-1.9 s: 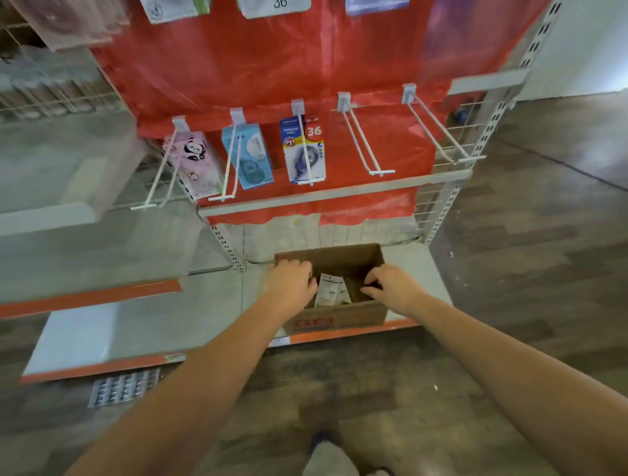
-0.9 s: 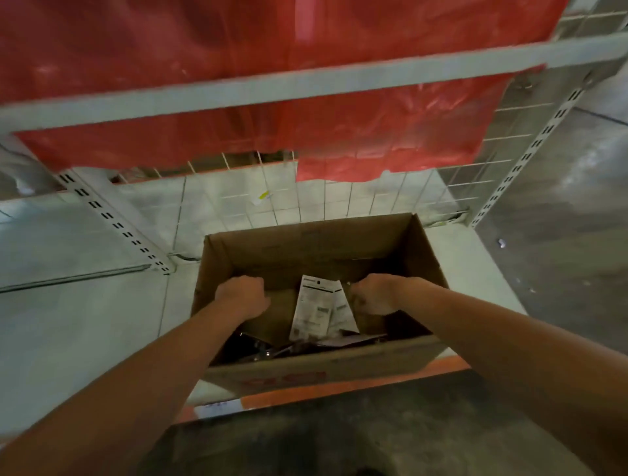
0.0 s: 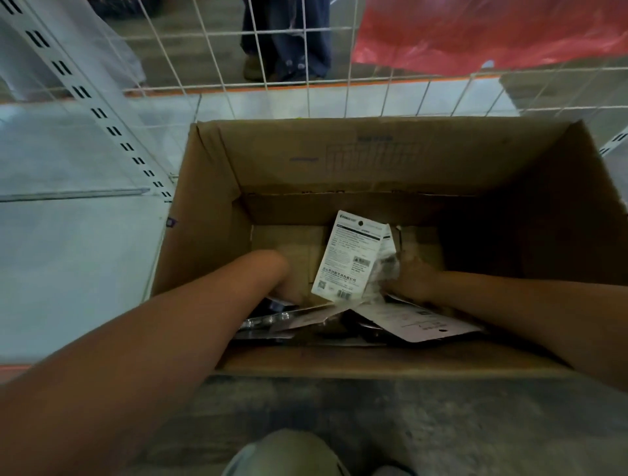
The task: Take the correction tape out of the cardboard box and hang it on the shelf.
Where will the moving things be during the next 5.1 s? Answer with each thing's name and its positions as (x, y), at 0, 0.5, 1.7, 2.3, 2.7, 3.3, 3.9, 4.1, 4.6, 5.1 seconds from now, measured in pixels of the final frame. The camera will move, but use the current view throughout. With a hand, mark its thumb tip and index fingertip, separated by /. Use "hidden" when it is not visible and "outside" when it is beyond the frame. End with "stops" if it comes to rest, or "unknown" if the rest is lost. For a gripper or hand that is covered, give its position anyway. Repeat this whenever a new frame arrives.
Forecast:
light blue 30m correction tape pack: (270, 316) (287, 302) (318, 265) (316, 262) (314, 248) (314, 242) (233, 144) (83, 65) hidden hidden
pink panda correction tape pack: (386, 260) (379, 255) (383, 257) (387, 247) (387, 239) (376, 212) (490, 32) hidden hidden hidden
left hand: (286, 297)/(268, 309) (288, 284)/(275, 281) (305, 261)/(291, 268) (308, 256)/(291, 262) (305, 244)/(294, 243) (297, 241)/(293, 247) (207, 101)/(226, 129) outside/(109, 21) unknown
right hand: (373, 284)/(385, 263) (376, 283)/(375, 268) (397, 294)/(367, 274) (388, 278)/(381, 232) (389, 258)/(386, 219) (388, 246)/(371, 210) (460, 63)/(448, 79) unknown

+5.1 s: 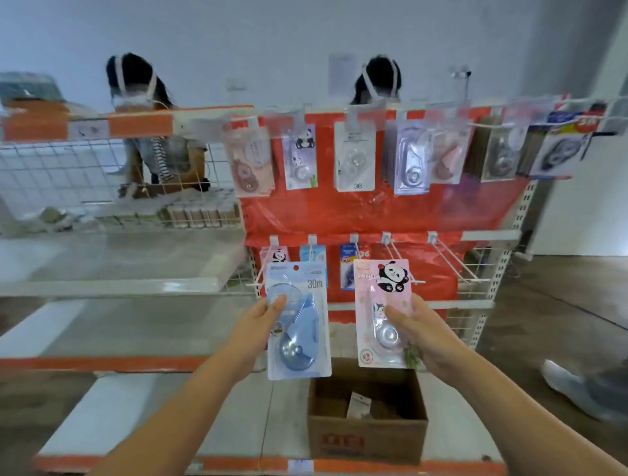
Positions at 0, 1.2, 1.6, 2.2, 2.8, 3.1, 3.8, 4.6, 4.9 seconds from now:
light blue 30m correction tape pack: (297, 319) (440, 235) (423, 288) (353, 323) (342, 337) (336, 333) (294, 330) (251, 336) (249, 342)
pink panda correction tape pack: (385, 313) (522, 243) (479, 280) (403, 325) (385, 336) (377, 329) (299, 306) (265, 288) (273, 273)
left hand: (287, 294)/(297, 300) (429, 210)/(438, 218) (413, 266)/(419, 271) (346, 303)/(351, 308) (338, 326)/(342, 330) (331, 322)/(335, 326) (287, 311)/(291, 312) (240, 326)/(247, 328) (240, 332)/(246, 332)
right hand: (379, 301)/(379, 286) (531, 229)/(523, 239) (487, 268)/(475, 266) (410, 311)/(402, 308) (390, 328)/(384, 329) (381, 322)/(376, 322) (305, 301)/(300, 301) (272, 283)/(271, 281) (276, 270)/(280, 264)

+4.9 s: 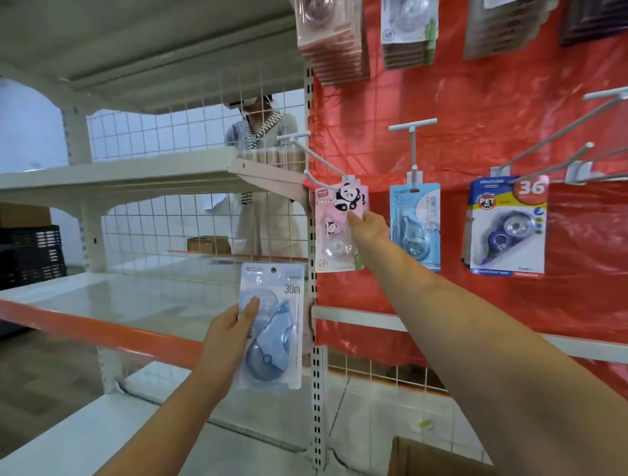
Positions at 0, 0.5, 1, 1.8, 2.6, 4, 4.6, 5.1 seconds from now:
light blue 30m correction tape pack: (270, 326) (302, 328) (481, 323) outside outside hidden hidden hidden
left hand: (255, 295)/(269, 306) (294, 298)/(305, 309) (474, 287)/(475, 314) outside outside (491, 462)/(487, 464) outside outside
right hand: (347, 210)/(355, 215) (369, 227)/(376, 243) (581, 280)/(591, 293) outside outside outside outside outside

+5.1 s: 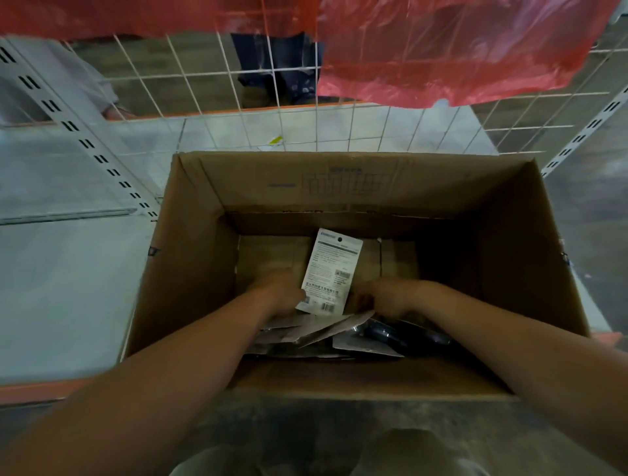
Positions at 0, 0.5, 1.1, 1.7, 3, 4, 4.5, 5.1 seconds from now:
pink panda correction tape pack: hidden hidden hidden (304, 327) (264, 278) outside hidden hidden
white 36 correction tape pack: (330, 272) (330, 272) (351, 270) (400, 302) (351, 248) hidden hidden hidden
open brown cardboard box: (353, 277) (353, 277) (391, 293) (420, 293) hidden hidden hidden hidden
left hand: (299, 289)/(290, 291) (308, 285)/(301, 281) (328, 290)/(317, 279) (383, 286)/(369, 304) (302, 251)/(290, 251) outside unknown
right hand: (375, 306)/(351, 293) (368, 313)/(349, 310) (355, 336)/(340, 314) (340, 337)/(330, 332) (376, 262)/(354, 260) outside unknown

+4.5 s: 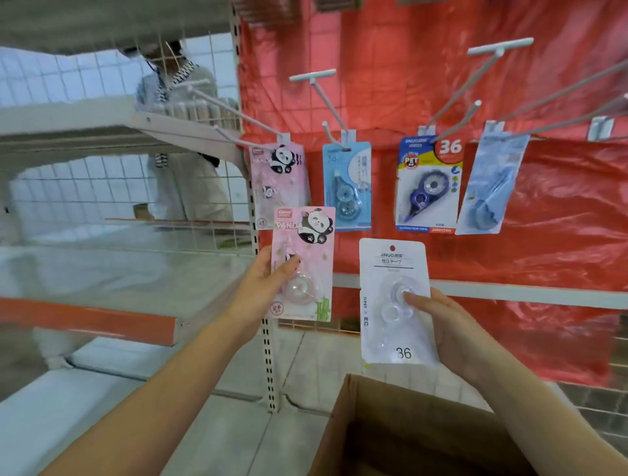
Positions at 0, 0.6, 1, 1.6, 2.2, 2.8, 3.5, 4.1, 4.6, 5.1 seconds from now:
pink panda correction tape pack: (301, 263) (221, 189) (219, 185) (208, 182) (253, 191) (270, 181) stops
white 36 correction tape pack: (397, 301) (314, 282) (316, 292) (319, 319) (347, 310) (382, 304) (382, 325) (379, 298) (385, 241) hidden
left hand: (300, 259)/(300, 244) (208, 181)/(210, 168) (207, 178)/(209, 163) (196, 174)/(210, 166) (250, 180)/(246, 182) (278, 256)/(277, 268) (375, 316)/(378, 305) (379, 297)/(375, 302) (392, 257)/(386, 277) unknown
right hand: (402, 296)/(389, 282) (322, 278)/(313, 264) (324, 287)/(312, 273) (320, 318)/(317, 299) (356, 305)/(343, 288) (384, 299)/(377, 284) (381, 321)/(378, 309) (449, 325)/(445, 328) (518, 337)/(498, 338) outside

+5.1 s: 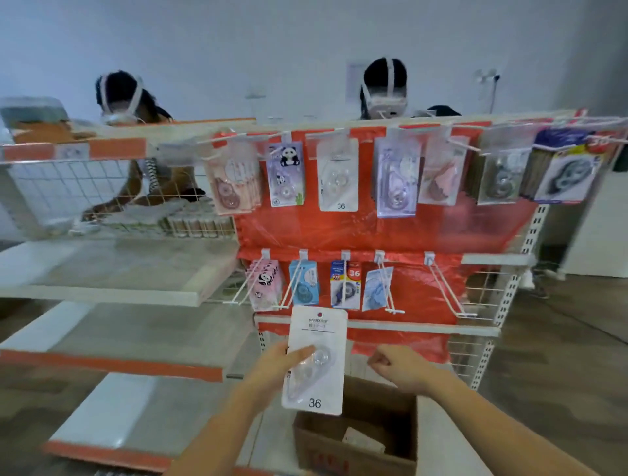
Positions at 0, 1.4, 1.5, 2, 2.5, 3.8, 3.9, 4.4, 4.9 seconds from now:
white 36 correction tape pack: (315, 359) (331, 183) (332, 184) (332, 173) (334, 169) (334, 187) (334, 187) hidden hidden
left hand: (319, 350)/(320, 346) (330, 181)/(333, 176) (329, 180)/(331, 176) (330, 168)/(327, 176) (332, 183)/(327, 190) (332, 363)/(332, 366) (327, 368)/(327, 371) (330, 398)/(331, 400) (350, 410)/(350, 409)
right hand: (370, 361)/(367, 363) (379, 254)/(375, 255) (379, 256)/(375, 257) (378, 258)/(378, 263) (380, 267)/(379, 271) (376, 371)/(377, 370) (376, 382)/(376, 380) (387, 411)/(386, 405) (372, 423)/(368, 413)

